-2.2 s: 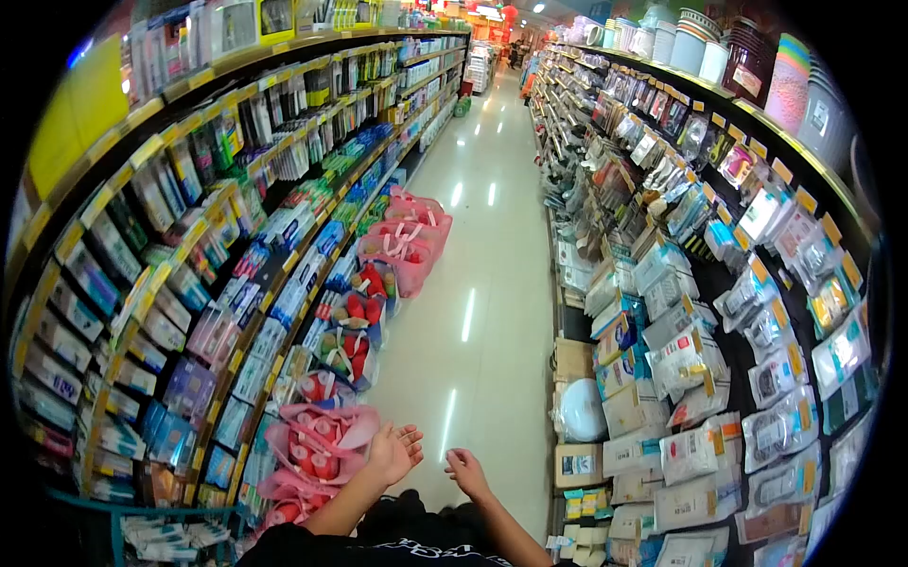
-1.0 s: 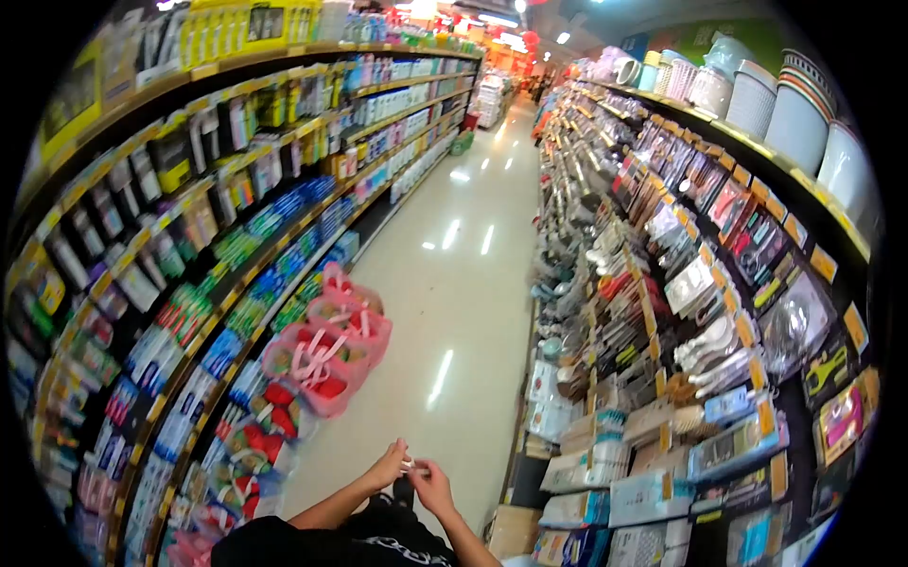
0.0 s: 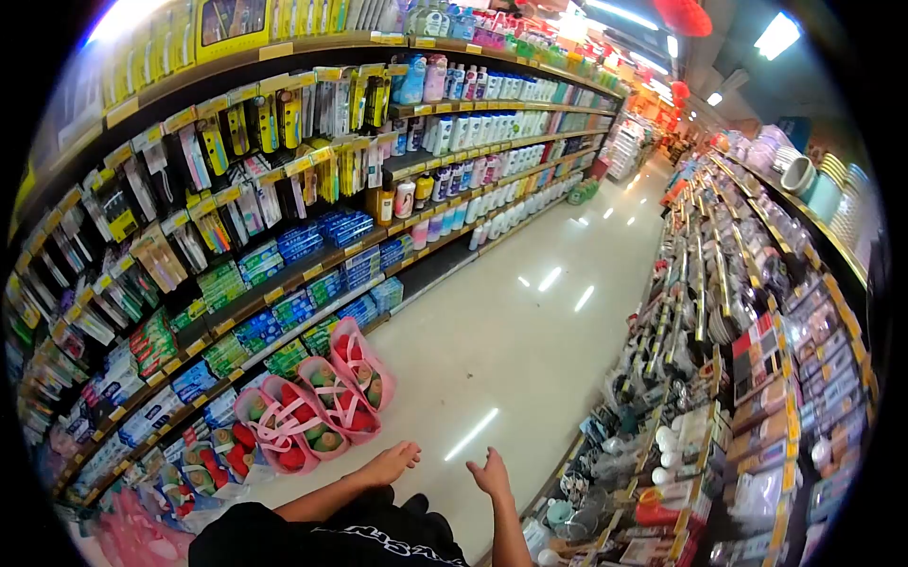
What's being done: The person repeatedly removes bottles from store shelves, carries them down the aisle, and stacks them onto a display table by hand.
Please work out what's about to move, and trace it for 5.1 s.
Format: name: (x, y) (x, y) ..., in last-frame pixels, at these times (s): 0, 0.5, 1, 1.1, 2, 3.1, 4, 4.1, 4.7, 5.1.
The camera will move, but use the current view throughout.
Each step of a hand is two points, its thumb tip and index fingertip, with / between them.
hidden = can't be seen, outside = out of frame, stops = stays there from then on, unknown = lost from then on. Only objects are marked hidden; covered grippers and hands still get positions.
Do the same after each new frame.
white body wash bottle with blue cap and green label: (441, 136) (441, 136) (441, 136) (441, 136) (441, 136) (487, 196) (531, 332) (529, 348) (376, 476) (298, 542)
left hand: (413, 446)/(417, 453) (452, 314)/(460, 329) (469, 235)/(474, 249) (475, 229)/(479, 242) (451, 136)/(436, 135) (497, 187)/(484, 188) (540, 327)/(529, 343) (537, 349)/(527, 365) (352, 485)/(354, 501) (281, 556)/(286, 562)
right hand: (467, 464)/(491, 449) (483, 377)/(501, 366) (507, 305)/(521, 302) (513, 286)/(525, 282) (456, 143)/(457, 134) (495, 197)/(483, 187) (528, 323)/(517, 322) (522, 343)/(513, 339) (332, 476)/(332, 479) (272, 559)/(263, 544)

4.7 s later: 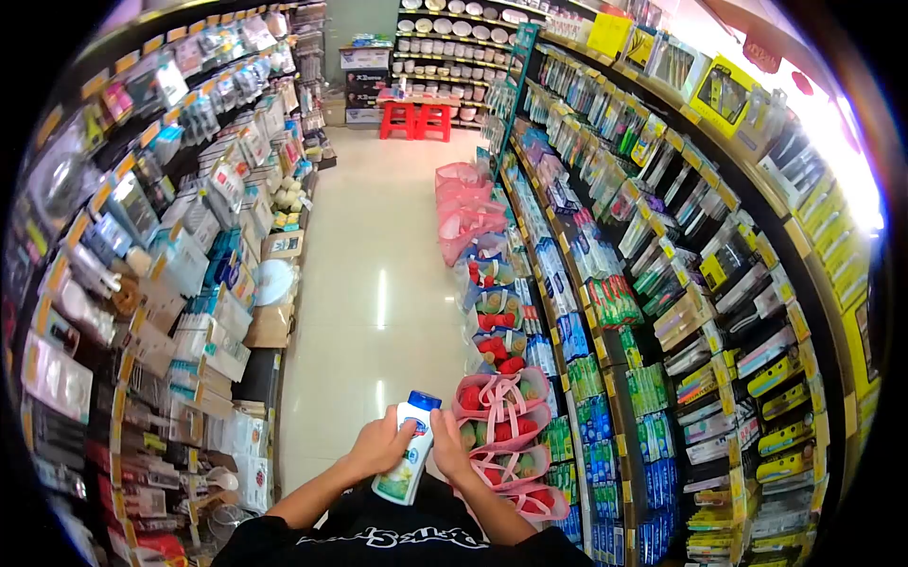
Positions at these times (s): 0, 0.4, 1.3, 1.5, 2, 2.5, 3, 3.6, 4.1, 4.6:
white body wash bottle with blue cap and green label: (407, 449) (398, 343) (394, 153) (396, 127) (394, 110) (398, 85) (395, 73) (405, 62) (413, 64) (412, 81)
left hand: (413, 424)/(399, 415) (396, 320)/(389, 321) (393, 138)/(389, 144) (392, 117)/(389, 120) (391, 102)/(391, 110) (397, 78)/(396, 82) (394, 70)/(393, 73) (404, 60)/(404, 60) (414, 61)/(411, 65) (414, 77)/(408, 81)
right hand: (431, 414)/(429, 413) (397, 310)/(413, 314) (398, 145)/(405, 143) (400, 117)/(404, 118) (399, 100)/(401, 103) (404, 77)/(408, 79) (396, 65)/(399, 64) (406, 63)/(409, 57) (413, 63)/(417, 61) (413, 80)/(414, 78)

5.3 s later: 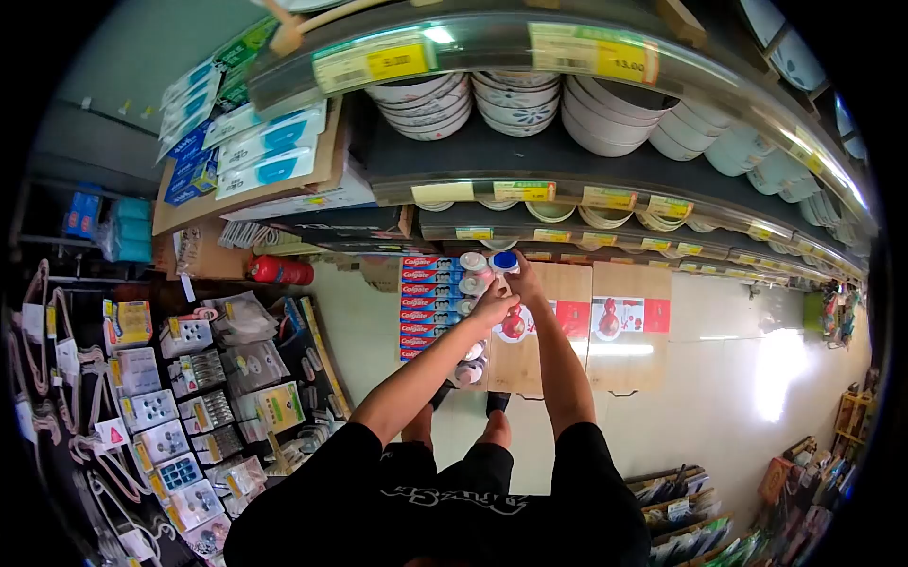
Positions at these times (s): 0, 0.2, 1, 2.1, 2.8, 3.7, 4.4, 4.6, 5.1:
left hand: (519, 299)/(498, 279) (498, 340)/(493, 318) outside unknown
right hand: (502, 273)/(513, 245) (509, 281)/(525, 250) (437, 529)/(438, 530) outside outside outside outside outside outside

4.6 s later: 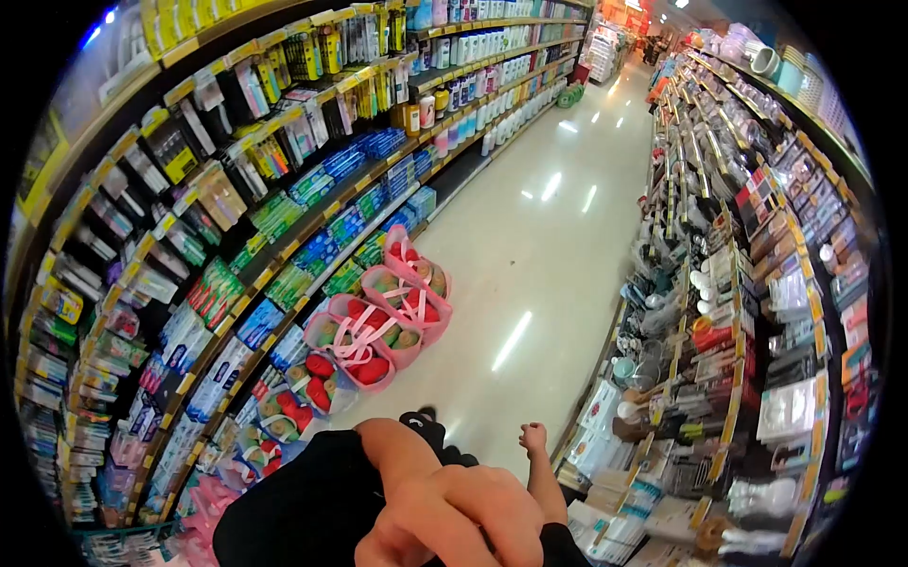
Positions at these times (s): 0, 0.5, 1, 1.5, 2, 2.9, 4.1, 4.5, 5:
white body wash bottle with blue cap and green label: hidden (444, 51) (444, 51) (444, 51) (444, 51) (462, 45) (557, 219) (543, 343) (427, 508)
left hand: outside (501, 102)/(546, 116) (535, 52)/(555, 55) (531, 29)/(541, 27) (470, 52)/(462, 54) (464, 51)/(457, 44) (560, 214)/(556, 232) (553, 366)/(542, 374) (415, 547)/(413, 537)
right hand: (521, 427)/(527, 424) (544, 389)/(543, 394) (552, 276)/(553, 280) (517, 138)/(517, 140) (468, 64)/(467, 62) (468, 47)/(465, 37) (549, 212)/(532, 224) (539, 347)/(525, 366) (402, 528)/(408, 529)

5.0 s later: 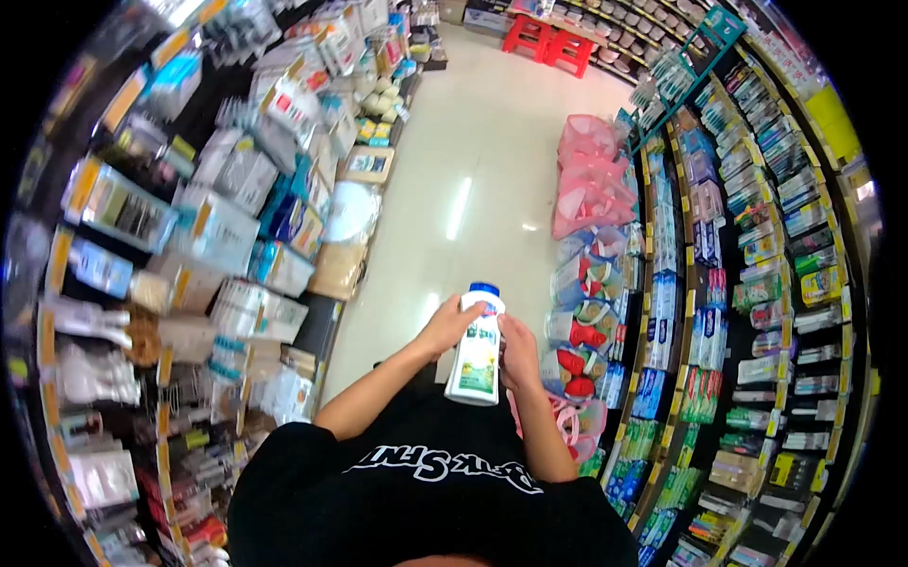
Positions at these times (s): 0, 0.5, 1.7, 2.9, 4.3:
white body wash bottle with blue cap and green label: (477, 346) (523, 174) (550, 28) outside (552, 1)
left hand: (481, 303)/(482, 309) (529, 139)/(524, 149) (552, 12)/(553, 20) outside outside
right hand: (499, 319)/(489, 316) (542, 143)/(534, 146) (555, 18)/(552, 23) outside outside

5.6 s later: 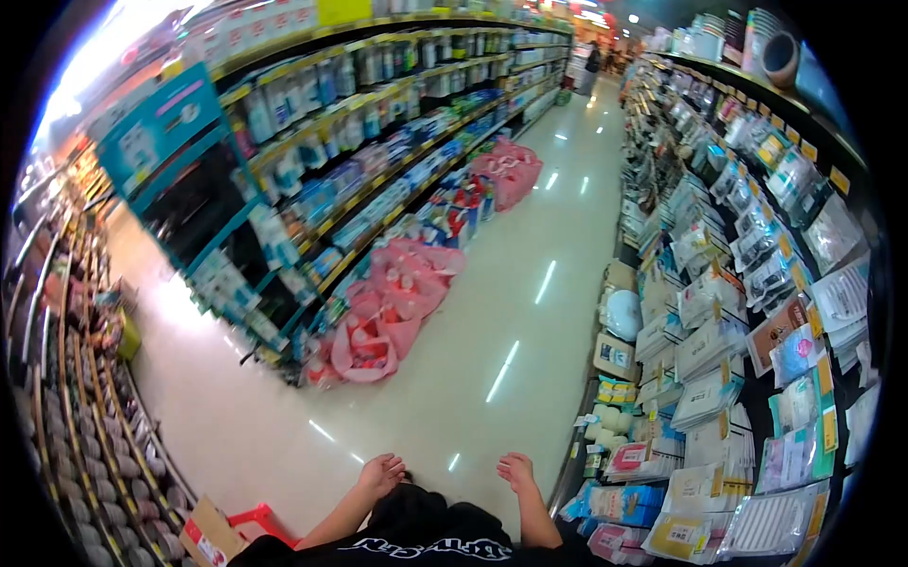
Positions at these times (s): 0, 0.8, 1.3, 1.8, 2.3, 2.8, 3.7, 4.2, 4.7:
left hand: (387, 454)/(392, 454) (552, 263)/(538, 262) (589, 222)/(577, 228) (572, 190)/(564, 197) (584, 151)/(577, 154) (594, 140)/(588, 144) (586, 114)/(582, 118) (570, 106)/(566, 110) (552, 90)/(549, 91)
right hand: (503, 455)/(506, 452) (589, 317)/(603, 313) (617, 242)/(625, 238) (604, 207)/(610, 207) (603, 175)/(609, 175) (614, 152)/(618, 153) (605, 126)/(608, 130) (588, 114)/(589, 115) (562, 88)/(561, 89)

